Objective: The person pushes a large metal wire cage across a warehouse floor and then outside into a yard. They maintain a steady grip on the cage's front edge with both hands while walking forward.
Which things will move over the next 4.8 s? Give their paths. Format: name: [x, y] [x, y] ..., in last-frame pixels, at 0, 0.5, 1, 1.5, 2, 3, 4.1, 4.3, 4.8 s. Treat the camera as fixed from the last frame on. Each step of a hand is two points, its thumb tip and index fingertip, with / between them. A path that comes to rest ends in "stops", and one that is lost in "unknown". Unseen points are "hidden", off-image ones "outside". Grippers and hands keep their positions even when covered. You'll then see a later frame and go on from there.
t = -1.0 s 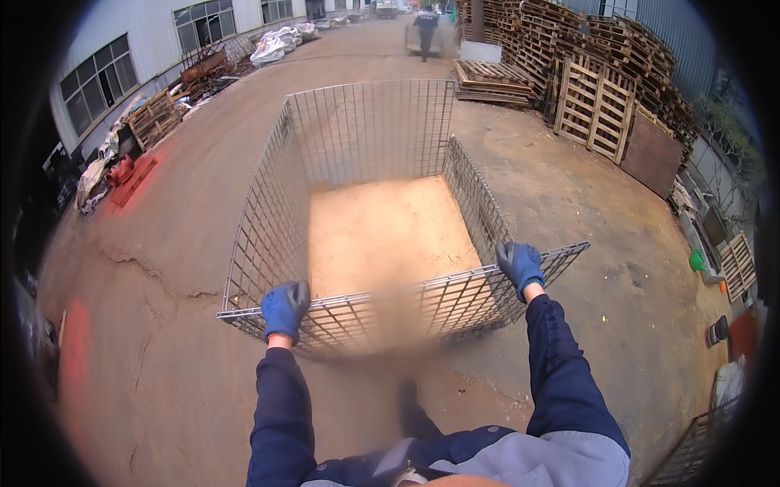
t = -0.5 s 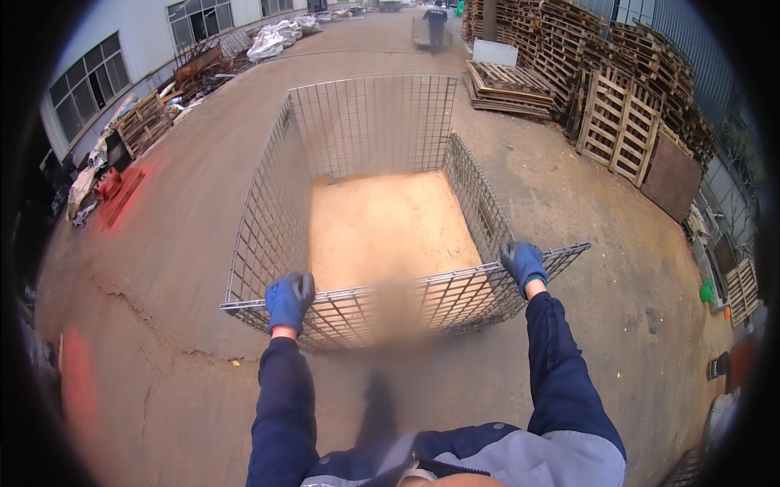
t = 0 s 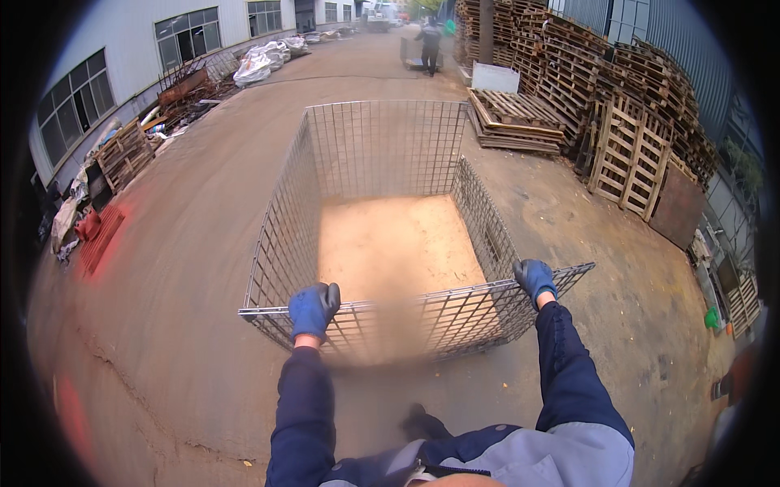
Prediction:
large metal wire cage with wooden base: [391, 234] [400, 156] [402, 118] [402, 96] [399, 81] [397, 63] [399, 53] stops
left hand: [330, 286]/[324, 298] [347, 188]/[339, 200] [367, 136]/[361, 145] [367, 108]/[363, 114] [375, 88]/[371, 92] [379, 67]/[376, 70] [384, 56]/[381, 59] [386, 55]/[383, 58] [387, 51]/[385, 54]
right hand: [515, 262]/[522, 272] [484, 188]/[490, 198] [470, 141]/[475, 149] [450, 111]/[454, 118] [443, 92]/[448, 98] [427, 69]/[430, 73] [420, 57]/[422, 61] stops

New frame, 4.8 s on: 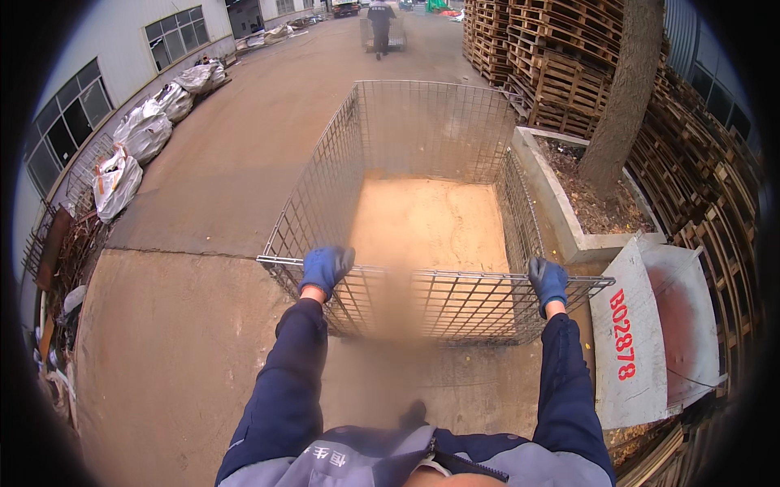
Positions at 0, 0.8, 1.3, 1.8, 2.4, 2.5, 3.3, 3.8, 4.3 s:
large metal wire cage with wooden base: [425, 213] [417, 102] [415, 73] [409, 58] [404, 45] [403, 44] [395, 35] [392, 30] [387, 27]
left hand: [350, 249]/[340, 259] [382, 118]/[375, 128] [379, 85]/[376, 92] [382, 68]/[379, 73] [378, 54]/[377, 57] [378, 52]/[378, 56] [378, 40]/[376, 44] [377, 35]/[376, 38] [376, 31]/[375, 33]
right hand: [533, 256]/[536, 268] [489, 124]/[495, 134] [464, 87]/[468, 94] [451, 68]/[455, 74] [435, 53]/[438, 57] [433, 51]/[435, 55] [423, 39]/[425, 43] [417, 34]/[420, 37] [412, 31]/[414, 33]

